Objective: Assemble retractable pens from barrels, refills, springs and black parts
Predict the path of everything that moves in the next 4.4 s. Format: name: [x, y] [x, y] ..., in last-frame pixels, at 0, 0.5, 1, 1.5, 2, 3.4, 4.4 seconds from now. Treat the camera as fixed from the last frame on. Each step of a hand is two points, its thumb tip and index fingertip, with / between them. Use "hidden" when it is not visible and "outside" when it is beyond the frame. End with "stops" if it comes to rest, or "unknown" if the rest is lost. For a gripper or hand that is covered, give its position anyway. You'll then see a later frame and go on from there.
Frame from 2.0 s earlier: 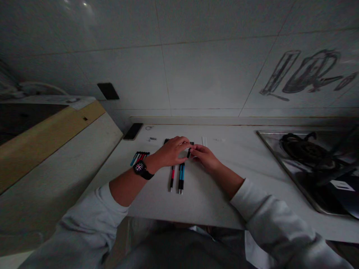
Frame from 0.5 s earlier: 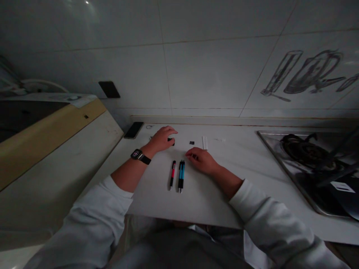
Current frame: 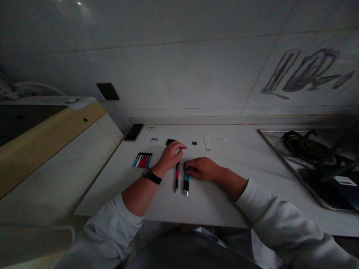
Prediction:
blue pen barrel: [188, 175] [197, 161] [188, 149] [186, 146] stops
black pen grip section: [187, 187] [203, 175] [200, 152] [198, 146] [197, 145] [199, 149] [202, 150]
left hand: [180, 151]/[186, 149] [183, 152]/[188, 151] [182, 148]/[183, 148] [179, 146]/[179, 145] stops
right hand: [189, 173]/[187, 172] [195, 164]/[194, 159] [194, 154]/[194, 150] [199, 146]/[199, 151] [200, 145]/[199, 149] [197, 148]/[198, 152] [197, 151]/[196, 152]

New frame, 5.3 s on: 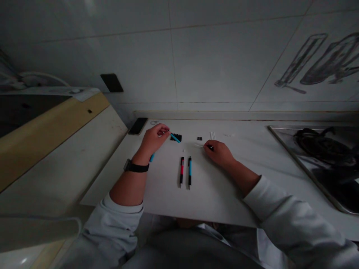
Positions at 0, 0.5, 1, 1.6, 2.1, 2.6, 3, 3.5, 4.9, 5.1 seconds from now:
blue pen barrel: [173, 137] [158, 154] stops
black pen grip section: [210, 147] [210, 148] [210, 148] [208, 146] [197, 148] [192, 148] [187, 148] [187, 149] [184, 144] [184, 144]
white pen refill: [200, 144] [198, 146] [197, 146] [195, 146] [206, 139] [206, 140] [209, 136] [218, 136] hidden hidden
left hand: [170, 133]/[169, 130] [164, 147]/[162, 147] [161, 150]/[160, 148] [164, 147]/[163, 146] [200, 152]/[196, 147] [194, 151]/[196, 147] [193, 148]/[193, 149] [194, 149]/[193, 149] [194, 144]/[193, 144] [194, 143]/[192, 143]
right hand: [206, 147]/[204, 149] [205, 148]/[204, 150] [204, 148]/[203, 149] [201, 146]/[201, 147] [201, 143]/[204, 145] [204, 140]/[207, 143] [209, 136]/[211, 138] [219, 137]/[218, 135] [197, 142]/[195, 141] [195, 141]/[195, 141]

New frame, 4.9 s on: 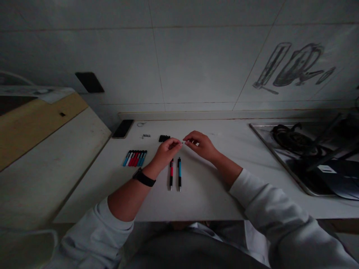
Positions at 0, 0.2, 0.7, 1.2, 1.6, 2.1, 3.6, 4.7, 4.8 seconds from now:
small black pen plunger: [183, 142] [182, 142] [190, 126] [191, 138] [192, 138] hidden [191, 138] stops
small pen spring: [173, 152] [173, 152] [173, 152] [173, 152] [173, 152] [173, 146] [221, 132] [222, 133] [218, 133]
left hand: [182, 145]/[181, 145] [182, 144]/[181, 144] [178, 141]/[178, 142] [177, 140]/[177, 142] [177, 140]/[176, 142] [171, 135]/[170, 137] [173, 138]/[173, 140] stops
right hand: [185, 143]/[183, 141] [183, 142]/[183, 142] [191, 125]/[191, 126] [193, 136]/[192, 137] [194, 137]/[191, 137] [179, 147]/[174, 147] [225, 135]/[220, 132] stops

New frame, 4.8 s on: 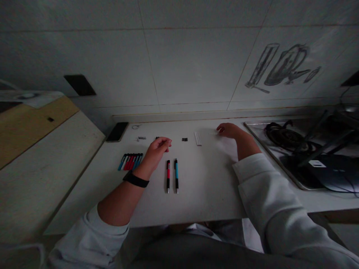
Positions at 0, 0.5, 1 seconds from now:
left hand: [171, 141]/[170, 142] [178, 152]/[176, 143] [179, 155]/[180, 146]
right hand: [223, 134]/[217, 131] [185, 140]/[186, 147] [179, 151]/[181, 156]

